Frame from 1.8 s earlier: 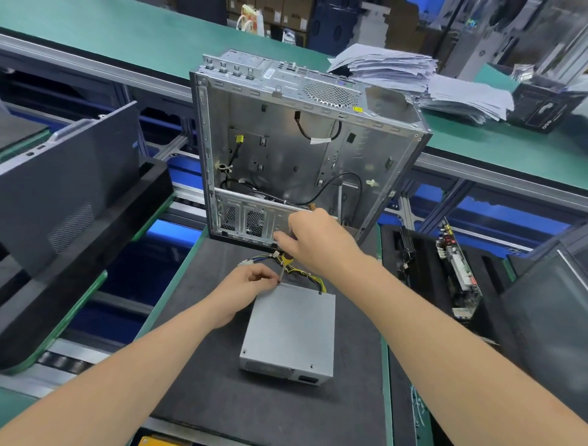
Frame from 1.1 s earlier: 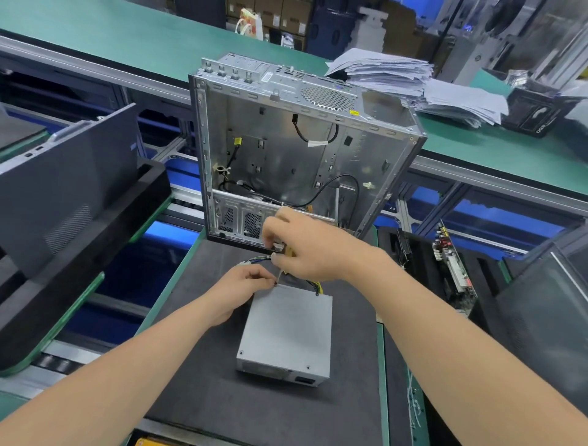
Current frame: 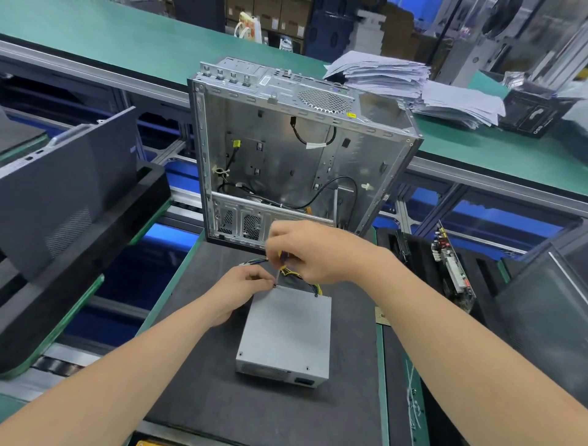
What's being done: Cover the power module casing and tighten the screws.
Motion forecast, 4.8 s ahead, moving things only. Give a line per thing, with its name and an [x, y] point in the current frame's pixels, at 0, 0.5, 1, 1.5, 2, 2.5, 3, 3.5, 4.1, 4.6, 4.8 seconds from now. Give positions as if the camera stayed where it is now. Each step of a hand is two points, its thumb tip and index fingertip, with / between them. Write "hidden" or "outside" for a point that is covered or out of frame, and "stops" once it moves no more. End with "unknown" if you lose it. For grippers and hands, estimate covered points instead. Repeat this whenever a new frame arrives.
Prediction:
yellow and black screwdriver: [283, 257] [285, 253] [291, 248] [283, 248] [293, 250] [350, 264] [345, 266] [338, 267] stops
left hand: [273, 283]/[277, 285] [272, 283]/[276, 284] [272, 283]/[277, 282] [272, 283]/[276, 284] [272, 282]/[277, 284] [325, 291]/[321, 294] [319, 289]/[317, 296] [308, 292]/[318, 293] stops
right hand: [290, 263]/[279, 266] [284, 262]/[276, 256] [279, 257]/[282, 248] [266, 248]/[275, 246] [293, 240]/[291, 236] [352, 250]/[350, 246] [346, 253]/[343, 248] [337, 254]/[336, 249] [337, 255]/[335, 251] [327, 262]/[333, 260] [333, 265]/[329, 254]

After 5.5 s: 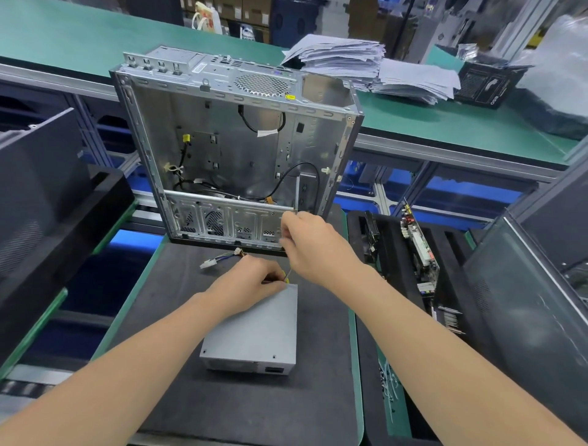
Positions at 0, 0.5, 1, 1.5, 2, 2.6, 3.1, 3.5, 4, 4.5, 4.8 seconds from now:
yellow and black screwdriver: [290, 268] [295, 248] [299, 257] [302, 262] [296, 264] [293, 265] [294, 266] [294, 266] [297, 262] [308, 250] [309, 252]
right hand: [283, 242]/[288, 237] [288, 249]/[286, 237] [306, 231]/[299, 222] [310, 238]/[305, 229] [303, 241]/[297, 235] [300, 240]/[294, 233] [301, 241]/[296, 235] [301, 243]/[296, 236] [303, 242]/[298, 236] [305, 230]/[313, 232] [307, 231]/[315, 231]

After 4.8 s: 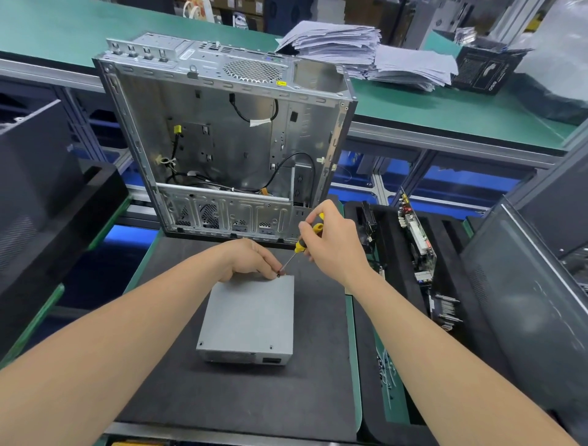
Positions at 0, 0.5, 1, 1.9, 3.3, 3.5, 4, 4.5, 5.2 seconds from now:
yellow and black screwdriver: [304, 242] [302, 243] [290, 251] [298, 241] [308, 246] [310, 247] [387, 272] [443, 317] [459, 320]
left hand: [273, 281]/[282, 274] [273, 280]/[280, 273] [275, 281]/[278, 273] [276, 278]/[279, 271] [278, 282]/[280, 273] [285, 276]/[284, 270] [361, 300]/[356, 300] [381, 336]/[381, 338] [390, 337]/[390, 332]
right hand: [302, 221]/[310, 221] [297, 225]/[304, 224] [279, 228]/[292, 235] [294, 240]/[298, 231] [312, 243]/[301, 234] [316, 242]/[306, 234] [395, 267]/[389, 268] [445, 317]/[442, 313] [461, 320]/[457, 316]

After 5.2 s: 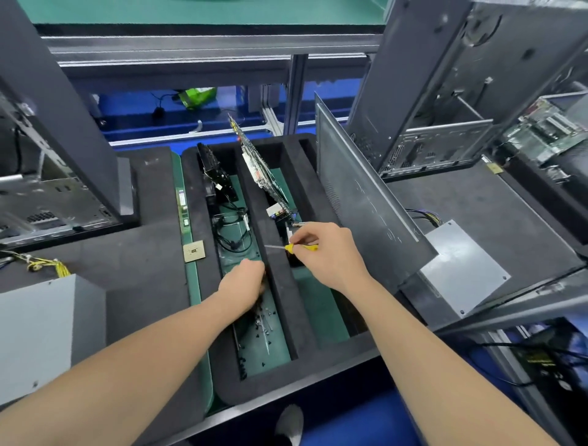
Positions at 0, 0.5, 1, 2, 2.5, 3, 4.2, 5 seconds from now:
yellow and black screwdriver: [295, 247] [181, 185] [1, 208] outside outside outside [5, 251] outside
left hand: [254, 284]/[255, 279] [121, 207]/[135, 217] outside [33, 280]/[46, 273] [12, 284]/[51, 273] [46, 284]/[40, 286] [38, 280]/[41, 281] [28, 280]/[35, 283]
right hand: [296, 246]/[292, 243] [186, 173]/[194, 179] [3, 195]/[15, 196] outside outside outside outside/[0, 222] outside

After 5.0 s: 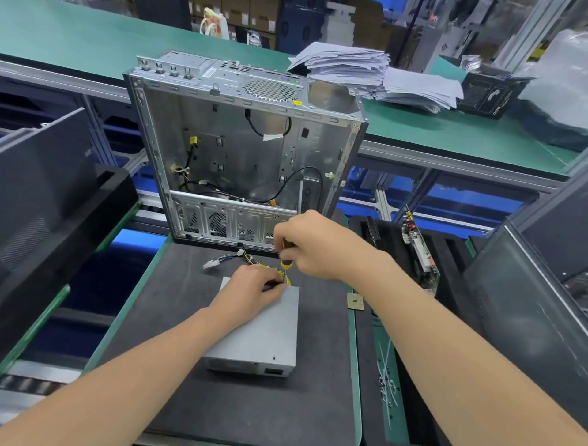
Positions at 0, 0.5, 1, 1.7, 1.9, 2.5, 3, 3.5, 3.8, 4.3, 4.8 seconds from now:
yellow and black screwdriver: [287, 257] [291, 259] [289, 256] [400, 300] [416, 327] [418, 333] [387, 330] [373, 340] [381, 333] [397, 322] [317, 279]
left hand: [283, 282]/[282, 285] [283, 283]/[281, 287] [282, 284]/[282, 289] [356, 312]/[361, 313] [365, 329]/[367, 332] [365, 329]/[363, 331] [364, 330]/[360, 331] [363, 329]/[360, 331] [366, 329]/[362, 330] [378, 299]/[379, 293] [276, 262]/[276, 259]
right hand: [284, 253]/[288, 254] [276, 243]/[298, 247] [283, 253]/[281, 251] [412, 303]/[409, 297] [425, 339]/[418, 324] [416, 341]/[420, 335] [384, 337]/[383, 345] [367, 350]/[375, 356] [377, 333]/[381, 346] [377, 303]/[380, 308] [315, 281]/[312, 269]

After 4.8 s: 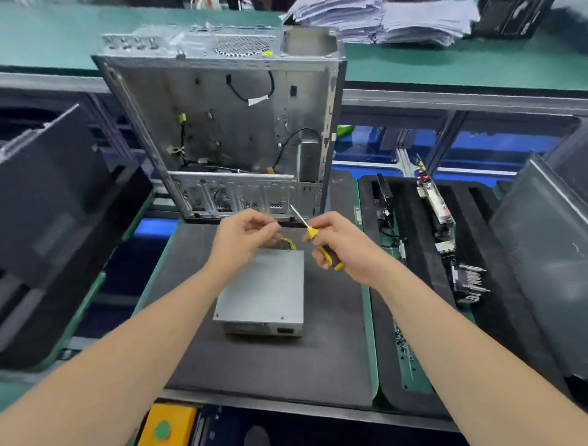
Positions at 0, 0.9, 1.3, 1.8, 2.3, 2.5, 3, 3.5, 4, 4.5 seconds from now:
yellow and black screwdriver: [317, 239] [270, 238] [265, 237] [260, 233] [280, 225] [277, 222] [289, 247] [291, 269] [281, 274] [279, 282]
left hand: [274, 227]/[274, 225] [231, 237]/[236, 233] [227, 246]/[232, 244] [236, 254]/[238, 255] [250, 253]/[254, 253] [249, 248]/[251, 248] [288, 299]/[286, 297] [280, 305]/[281, 313] [281, 323]/[279, 313] [281, 320]/[279, 316]
right hand: [315, 241]/[311, 230] [279, 240]/[260, 236] [270, 237]/[259, 236] [267, 231]/[262, 226] [283, 219]/[290, 208] [280, 220]/[289, 207] [279, 244]/[286, 230] [283, 266]/[288, 252] [264, 290]/[283, 272] [272, 278]/[276, 275]

